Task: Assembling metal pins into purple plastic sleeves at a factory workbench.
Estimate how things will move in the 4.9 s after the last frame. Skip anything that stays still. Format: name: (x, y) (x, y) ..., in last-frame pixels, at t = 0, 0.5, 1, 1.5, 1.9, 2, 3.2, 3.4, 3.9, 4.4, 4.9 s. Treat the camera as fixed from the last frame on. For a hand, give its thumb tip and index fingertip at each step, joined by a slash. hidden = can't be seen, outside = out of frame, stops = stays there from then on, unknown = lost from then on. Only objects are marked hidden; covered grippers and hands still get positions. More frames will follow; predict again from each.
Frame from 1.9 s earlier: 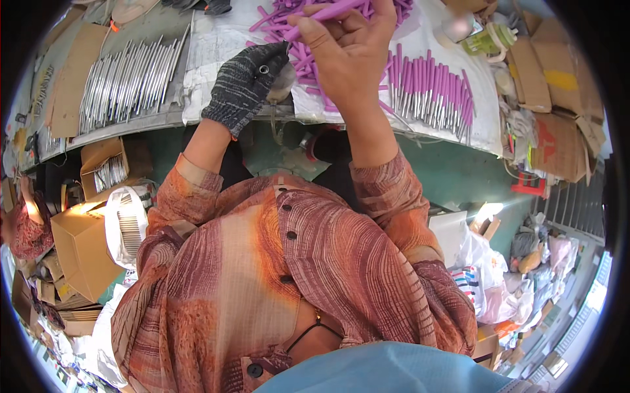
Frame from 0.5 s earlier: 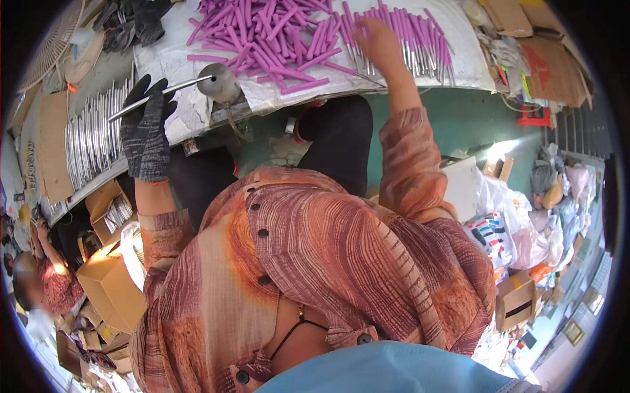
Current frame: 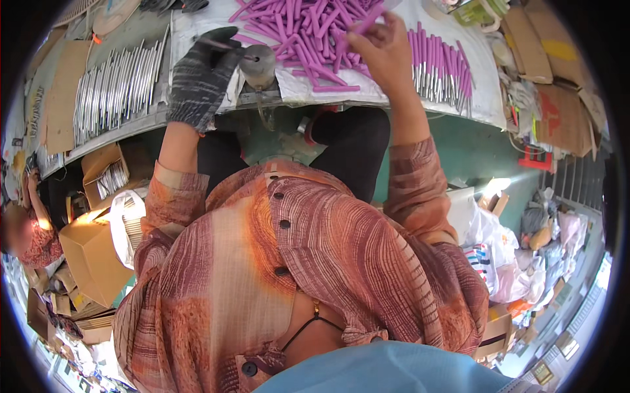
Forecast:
bundle of metal pins: hidden hidden hidden hidden hidden hidden (151, 71) (158, 63) (191, 44) (222, 43) (225, 43)
purple plastic sleeve: (364, 25) outside (255, 39) (312, 11) hidden hidden hidden hidden hidden hidden hidden
tapered metal pin: (228, 49) (265, 33) (249, 55) (276, 44) hidden hidden hidden hidden hidden hidden hidden
purple plastic sleeve: hidden hidden hidden hidden hidden hidden (377, 63) (371, 67) (337, 51) outside outside
tapered metal pin: hidden hidden hidden hidden hidden hidden hidden hidden (219, 35) (260, 38) (258, 36)
left hand: (237, 51)/(234, 31) (269, 51)/(263, 39) (222, 46)/(197, 29) (163, 61)/(129, 55) (160, 57)/(152, 52) (146, 64)/(139, 60) (158, 55)/(154, 55) (158, 44)/(158, 46) (219, 29)/(205, 27) (254, 40)/(244, 30) (253, 43)/(247, 32)
right hand: (366, 27)/(362, 24) outside (254, 10)/(247, 28) (307, 9)/outside (461, 67)/(471, 64) (442, 59)/(454, 56) (361, 68)/(392, 47) (352, 66)/(379, 52) (319, 53)/(359, 31) outside (246, 3)/outside

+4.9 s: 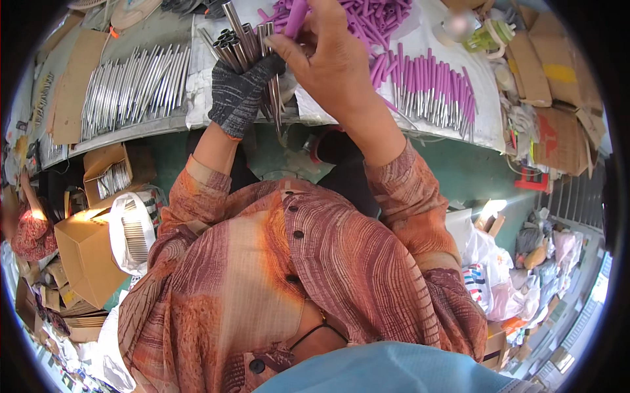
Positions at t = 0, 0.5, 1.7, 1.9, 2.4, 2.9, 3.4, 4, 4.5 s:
bundle of metal pins: (251, 57) (240, 75) (214, 84) (210, 80) (209, 65) (253, 58) (255, 65) (232, 85) (215, 81)
purple plastic sleeve: hidden hidden hidden hidden (388, 57) (347, 44) (294, 23) hidden hidden
tapered metal pin: hidden hidden hidden (229, 75) (237, 53) (287, 50) (285, 63) hidden hidden
left hand: (278, 60)/(273, 49) (240, 56)/(252, 51) (214, 62)/(221, 60) (206, 60)/(210, 57) (224, 51)/(210, 44) (282, 65)/(278, 53) (277, 63)/(277, 56) (221, 60)/(227, 59) (204, 59)/(207, 56)
right hand: (286, 21)/outside (269, 4)/(266, 13) (438, 54)/(447, 53) (422, 67)/(437, 64) (392, 74)/(399, 69) (384, 46)/(398, 31) (299, 11)/outside (304, 17)/(296, 22) (388, 66)/(398, 57)

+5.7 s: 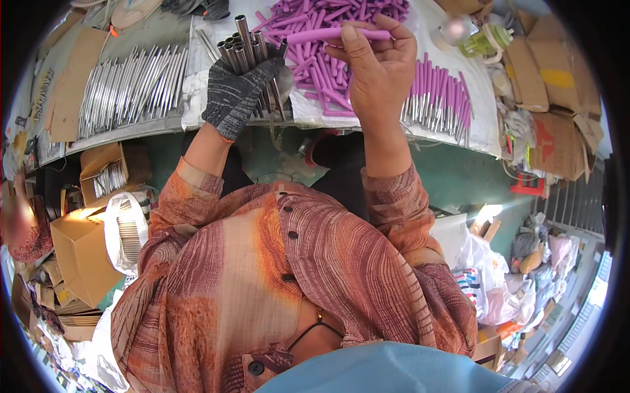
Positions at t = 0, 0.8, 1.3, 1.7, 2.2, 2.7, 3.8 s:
bundle of metal pins: (250, 59) (228, 90) (199, 82) (200, 65) (247, 64) (245, 68) (222, 95)
purple plastic sleeve: (338, 34) (285, 18) hidden hidden hidden hidden hidden
purple plastic sleeve: hidden hidden hidden (381, 62) (340, 41) (281, 27) hidden
tapered metal pin: hidden hidden (219, 70) (236, 57) (282, 49) (274, 65) hidden
left hand: (278, 65)/(276, 52) (223, 62)/(227, 59) (189, 55)/(192, 60) (220, 55)/(216, 46) (280, 66)/(271, 53) (271, 70)/(269, 56) (222, 66)/(226, 66)
right hand: (356, 28)/(373, 19) (282, 27)/(269, 33) (396, 71)/(411, 68) (385, 73)/(393, 68) (378, 43)/(389, 31) (285, 15)/outside (368, 70)/(384, 61)

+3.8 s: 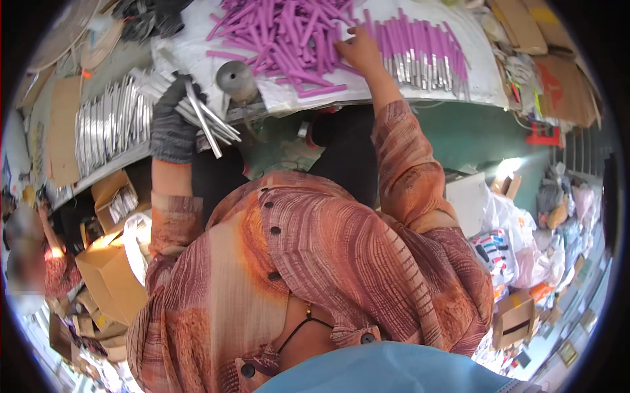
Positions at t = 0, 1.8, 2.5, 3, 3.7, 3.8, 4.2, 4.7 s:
bundle of metal pins: (189, 106) (192, 71) (201, 74) (187, 101) (165, 92) (157, 89) (196, 67) (197, 70)
purple plastic sleeve: hidden (245, 43) (197, 42) hidden hidden hidden hidden hidden
tapered metal pin: (203, 120) (225, 55) (231, 62) hidden hidden hidden hidden hidden
purple plastic sleeve: hidden hidden hidden hidden (332, 37) (332, 44) (267, 38) hidden
tapered metal pin: hidden hidden hidden hidden (188, 69) (187, 67) (226, 47) hidden
left hand: (180, 80)/(186, 78) (217, 59)/(223, 52) (223, 71)/(223, 57) (176, 73)/(180, 73) (167, 71)/(165, 65) (173, 74)/(168, 64) (227, 63)/(220, 52) (225, 60)/(225, 52)
right hand: (342, 40)/(357, 27) (253, 40)/(253, 45) (171, 8)/(186, 25) outside (318, 52)/(329, 45) (323, 50)/(331, 38) (267, 48)/(270, 32) (192, 38)/(209, 15)

